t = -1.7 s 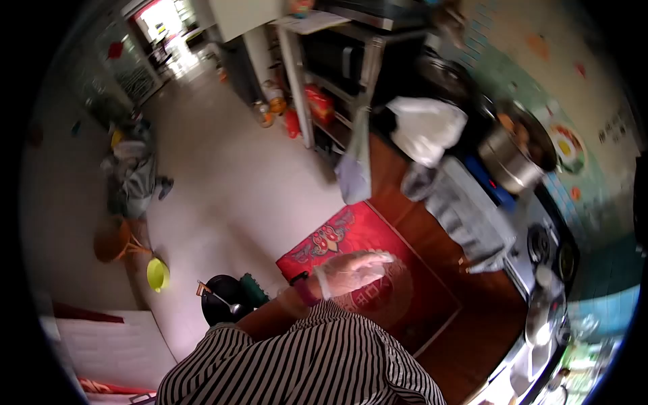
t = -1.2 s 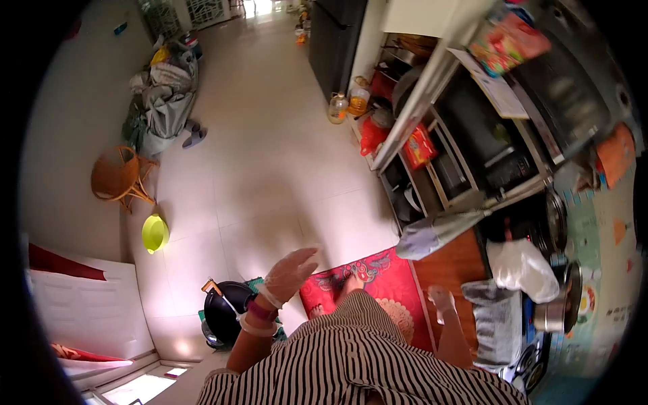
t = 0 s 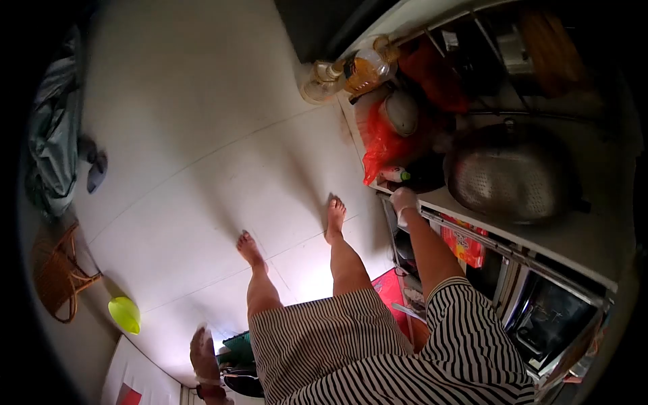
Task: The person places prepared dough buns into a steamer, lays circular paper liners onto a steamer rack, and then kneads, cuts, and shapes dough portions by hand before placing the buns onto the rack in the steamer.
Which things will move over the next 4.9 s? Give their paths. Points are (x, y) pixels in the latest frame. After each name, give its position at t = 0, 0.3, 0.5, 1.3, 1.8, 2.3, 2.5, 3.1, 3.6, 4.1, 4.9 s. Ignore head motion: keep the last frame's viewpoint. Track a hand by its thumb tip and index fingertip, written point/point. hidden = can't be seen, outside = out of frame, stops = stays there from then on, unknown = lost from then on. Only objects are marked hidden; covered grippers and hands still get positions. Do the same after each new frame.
round perforated metal steamer rack: (413, 178) (413, 178) (412, 180) (401, 187) (278, 263) outside outside outside outside (519, 368) (518, 365)
left hand: (208, 337)/(203, 328) (235, 311)/(231, 305) (248, 298)/(243, 290) (238, 309)/(234, 298) (199, 310)/(193, 291) outside outside outside outside (481, 399)/(479, 394) (482, 400)/(481, 394)
right hand: (394, 200)/(397, 199) (416, 179)/(421, 181) (415, 183)/(420, 185) (384, 202)/(387, 203) (341, 277)/(336, 264) (419, 403)/(442, 394) outside outside outside/(499, 404) (520, 368)/(523, 363) (519, 376)/(522, 372)

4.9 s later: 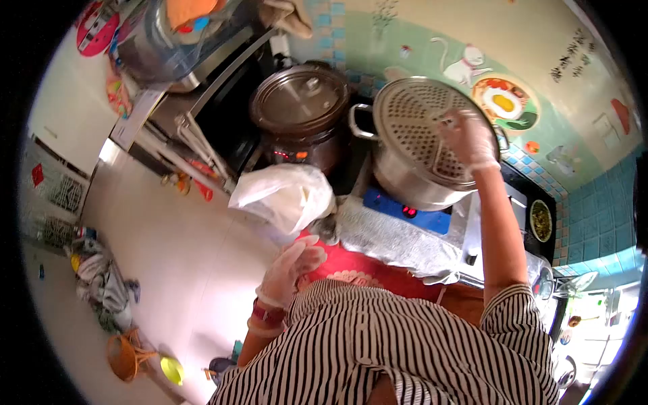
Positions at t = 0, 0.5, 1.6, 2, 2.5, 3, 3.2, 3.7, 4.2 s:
clear zip bag of paper liners: (521, 265) (521, 265) (521, 265) (521, 265) (525, 262) (519, 270) (516, 265) (491, 236) (444, 197)
left hand: (296, 246)/(311, 241) (299, 240)/(311, 239) (309, 249)/(319, 253) (372, 261)/(376, 266) (472, 291)/(472, 295) (504, 252)/(516, 264) (509, 252)/(510, 252) (493, 245)/(489, 225) (436, 212)/(430, 184)
right hand: (434, 129)/(444, 120) (386, 217)/(381, 196) (379, 210)/(372, 204) (407, 227)/(405, 224) (535, 267)/(537, 270) (543, 292)/(538, 286) (535, 289)/(536, 276) (518, 242)/(522, 234) (485, 188)/(487, 180)

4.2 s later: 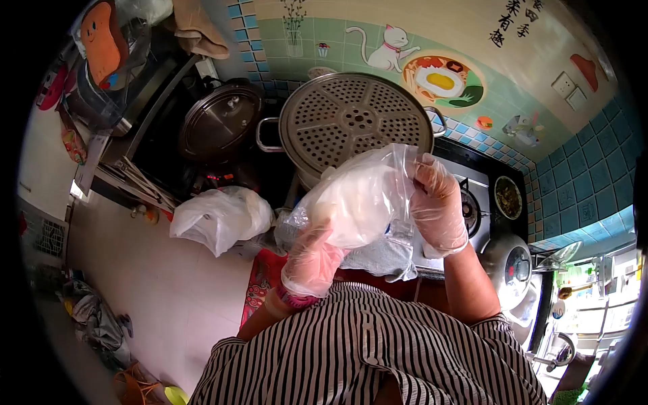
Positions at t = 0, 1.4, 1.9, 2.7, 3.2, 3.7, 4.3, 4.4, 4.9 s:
clear zip bag of paper liners: (356, 199) (284, 190) (287, 186) (273, 197) (275, 201) (280, 203) (285, 202) (286, 200) (291, 198)
left hand: (328, 220)/(338, 187) (239, 197)/(263, 182) (250, 188)/(268, 167) (232, 207)/(251, 193) (231, 209)/(251, 192) (234, 210)/(256, 193) (251, 207)/(264, 179) (254, 206)/(267, 177) (255, 206)/(269, 183)
right hand: (397, 184)/(396, 174) (324, 122)/(322, 117) (309, 177)/(311, 165) (341, 120)/(346, 120) (337, 126)/(348, 127) (341, 126)/(358, 121) (305, 204)/(319, 193) (303, 200)/(314, 187) (321, 178)/(318, 174)

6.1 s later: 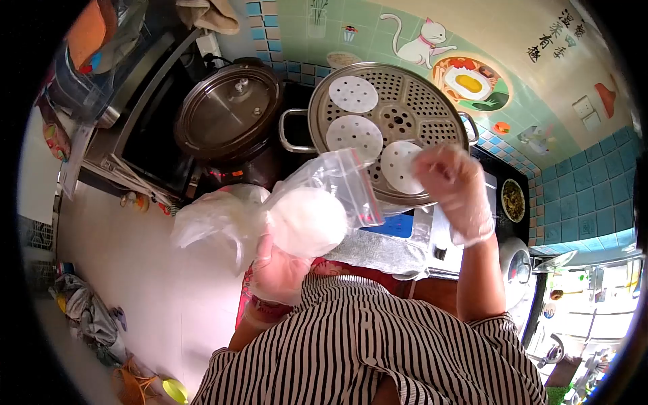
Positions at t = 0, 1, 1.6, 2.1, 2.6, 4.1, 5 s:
clear zip bag of paper liners: (316, 210) (330, 215) (328, 214) (337, 222) (338, 223) (318, 208) (321, 210)
round white paper liner: hidden (397, 170) (438, 149) stops
left hand: (266, 226)/(288, 196) (292, 228)/(306, 195) (282, 229)/(300, 200) (290, 236)/(310, 199) (313, 249)/(329, 199) (283, 231)/(288, 196) (299, 234)/(300, 189)
right hand: (415, 173)/(416, 165) (435, 167)/(432, 164) (455, 144)/(461, 146) (384, 227)/(389, 211) (373, 224)/(372, 201) (445, 111)/(451, 110) (369, 197)/(368, 188)

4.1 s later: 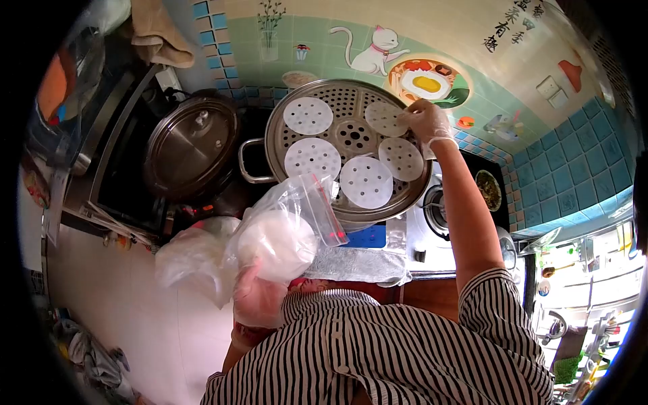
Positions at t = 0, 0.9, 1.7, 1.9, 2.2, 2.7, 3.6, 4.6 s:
clear zip bag of paper liners: (286, 235) (285, 239) (265, 235) (263, 240) (263, 239) (272, 241) (283, 247) (268, 239)
left hand: (255, 262)/(256, 226) (267, 265)/(265, 220) (243, 259)/(239, 224) (240, 261)/(241, 230) (240, 263)/(241, 228) (252, 260)/(254, 222) (258, 264)/(265, 226) (240, 259)/(250, 231)
right hand: (402, 117)/(409, 115) (330, 220)/(326, 212) (361, 90)/(363, 84) (353, 93)/(360, 86) (358, 99)/(367, 83) (323, 235)/(311, 225) (327, 226)/(312, 220) (374, 127)/(373, 128)

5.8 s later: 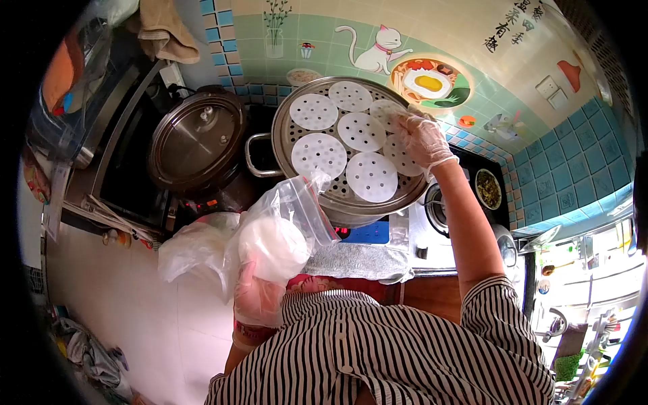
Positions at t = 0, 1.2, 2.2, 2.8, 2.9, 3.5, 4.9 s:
clear zip bag of paper liners: (280, 237) (390, 269) (308, 381) (185, 278) (188, 229) hidden hidden
left hand: (247, 256)/(257, 228) (352, 265)/(362, 253) (306, 389)/(300, 375) (161, 387)/(161, 380) (167, 390)/(169, 384) (234, 355)/(239, 342) (507, 373)/(501, 374)
right hand: (400, 127)/(395, 116) (407, 305)/(410, 254) (321, 386)/(313, 373) (187, 275)/(189, 275) (196, 252)/(196, 245) (341, 363)/(342, 362) (488, 385)/(488, 382)

